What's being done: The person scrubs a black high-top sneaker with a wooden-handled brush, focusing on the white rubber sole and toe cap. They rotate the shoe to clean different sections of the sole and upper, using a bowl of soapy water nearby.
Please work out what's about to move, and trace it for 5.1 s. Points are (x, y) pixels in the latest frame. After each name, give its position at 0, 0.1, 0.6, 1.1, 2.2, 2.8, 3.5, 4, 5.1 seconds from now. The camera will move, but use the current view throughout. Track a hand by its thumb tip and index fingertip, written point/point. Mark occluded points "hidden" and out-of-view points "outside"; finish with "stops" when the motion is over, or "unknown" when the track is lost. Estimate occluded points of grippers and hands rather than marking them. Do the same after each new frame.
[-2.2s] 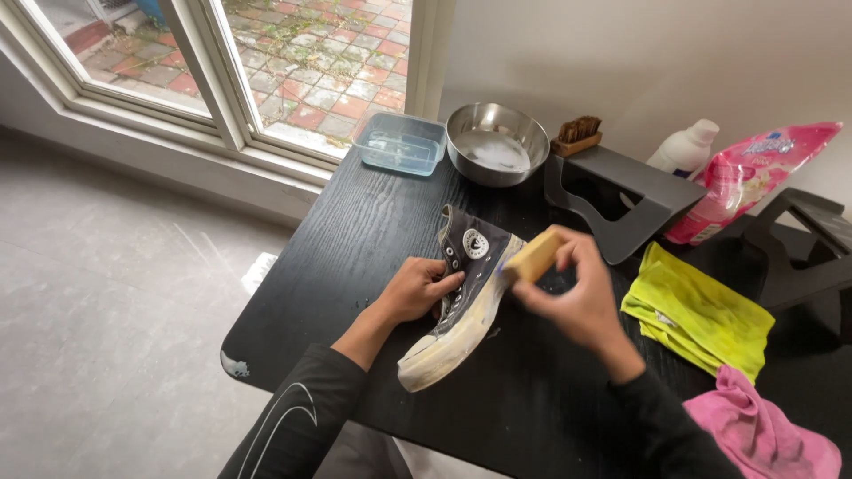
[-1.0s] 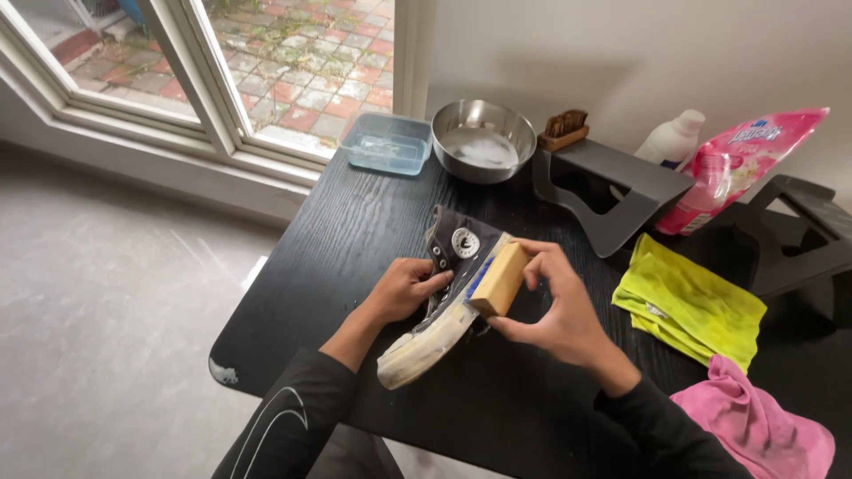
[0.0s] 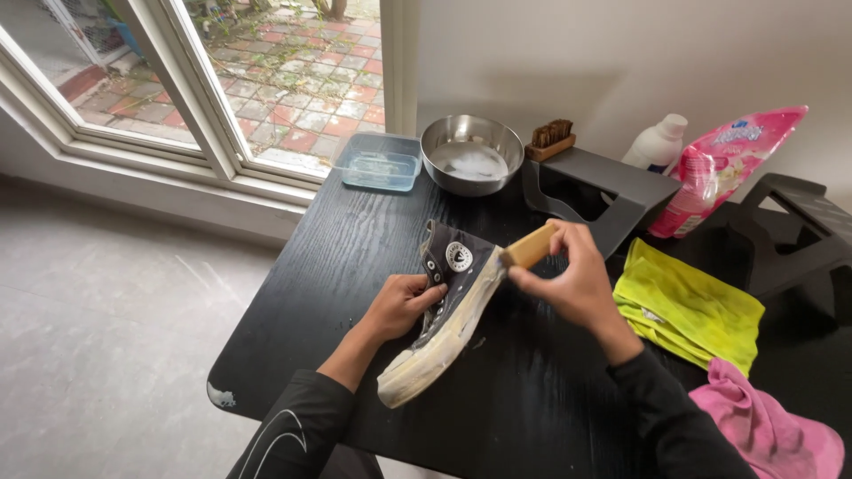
black high-top sneaker: (446, 313) (442, 312) (448, 313) (449, 316) (454, 313) (449, 311) (445, 290) (443, 293) (448, 284)
wooden brush with blue bristles: (528, 247) (498, 278) (518, 241) (522, 234) (529, 226) (517, 256) (512, 269) (479, 286) (479, 293)
left hand: (443, 289)/(428, 306) (443, 289)/(427, 306) (444, 290)/(428, 306) (445, 292)/(431, 308) (448, 291)/(433, 306) (444, 288)/(430, 305) (426, 266)/(421, 292) (430, 269)/(423, 290) (449, 275)/(435, 291)
right hand: (514, 276)/(557, 257) (490, 319)/(532, 285) (512, 269)/(546, 243) (524, 229)/(535, 231) (519, 255)/(554, 232) (506, 290)/(545, 270) (507, 302)/(547, 284) (478, 327)/(508, 292) (470, 335)/(485, 277)

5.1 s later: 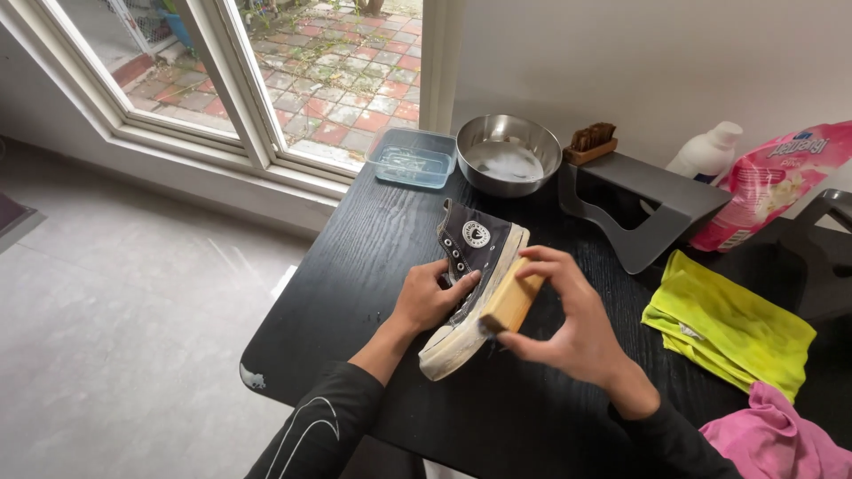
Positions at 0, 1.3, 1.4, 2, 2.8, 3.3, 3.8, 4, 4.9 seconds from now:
black high-top sneaker: (477, 283) (475, 291) (476, 290) (480, 291) (486, 299) (483, 300) (479, 298) stops
wooden brush with blue bristles: (511, 295) (477, 380) (491, 353) (510, 318) (552, 246) (552, 223) (542, 242) (544, 232) (517, 291)
right hand: (500, 337)/(518, 279) (465, 445)/(481, 365) (479, 408)/(503, 341) (501, 379)/(517, 303) (538, 276)/(563, 236) (534, 245)/(565, 205) (529, 270)/(543, 224) (527, 259)/(546, 217) (515, 341)/(516, 276)

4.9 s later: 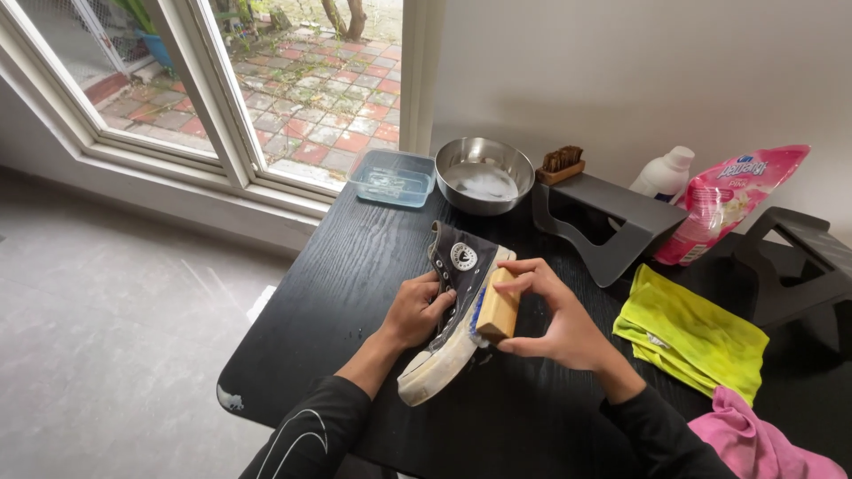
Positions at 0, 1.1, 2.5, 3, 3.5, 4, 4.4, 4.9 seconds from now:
wooden brush with blue bristles: (497, 303) (532, 245) (537, 240) (541, 241) (526, 250) (515, 260) (523, 250) (507, 287)
right hand: (496, 351)/(496, 289) (515, 279)/(539, 232) (518, 270)/(549, 229) (524, 272)/(552, 230) (523, 287)/(539, 235) (519, 300)/(527, 246) (517, 285)/(540, 251) (511, 333)/(533, 294)

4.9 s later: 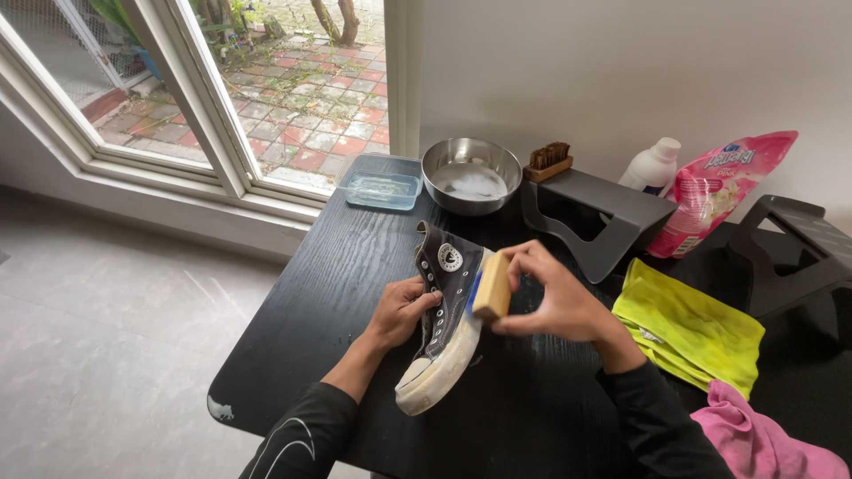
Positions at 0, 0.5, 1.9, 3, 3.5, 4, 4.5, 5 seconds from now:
wooden brush with blue bristles: (490, 287) (481, 308) (514, 243) (497, 256) (515, 251) (509, 238) (481, 283) (486, 288)
right hand: (494, 334)/(516, 294) (484, 361)/(504, 307) (509, 269)/(526, 242) (494, 295)/(512, 253) (514, 284)/(533, 249) (505, 258)/(526, 241) (478, 329)/(508, 292) (480, 331)/(515, 296)

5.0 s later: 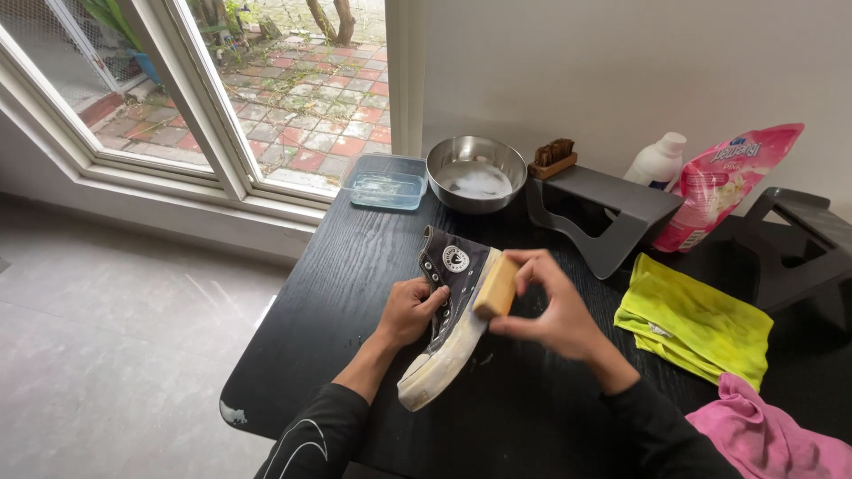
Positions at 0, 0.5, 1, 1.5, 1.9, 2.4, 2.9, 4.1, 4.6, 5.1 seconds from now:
wooden brush with blue bristles: (495, 287) (513, 267) (518, 268) (526, 236) (513, 239) (521, 241) (517, 249) (520, 237) (518, 251) (502, 275)
right hand: (490, 330)/(524, 295) (503, 300)/(540, 280) (507, 308)/(547, 286) (516, 262)/(552, 251) (504, 268)/(540, 251) (504, 270)/(543, 256) (510, 285)/(541, 262) (516, 267)/(541, 249) (514, 290)/(529, 253) (503, 324)/(497, 264)

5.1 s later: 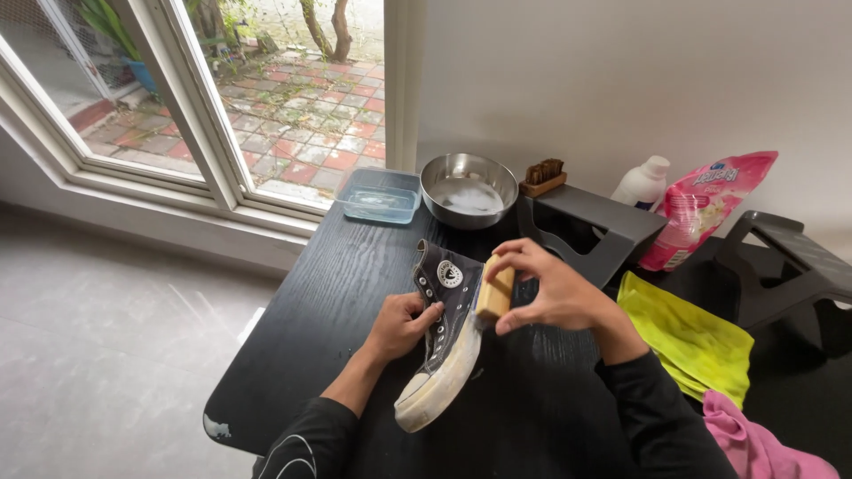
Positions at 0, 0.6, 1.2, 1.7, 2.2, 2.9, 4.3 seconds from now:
wooden brush with blue bristles: (494, 289) (503, 289) (507, 254) (502, 276) (480, 320) (489, 309) (507, 269)
right hand: (495, 338)/(489, 279) (505, 340)/(499, 280) (505, 273)/(507, 234) (498, 313)/(501, 257) (475, 373)/(474, 299) (483, 351)/(488, 289) (504, 308)/(521, 269)

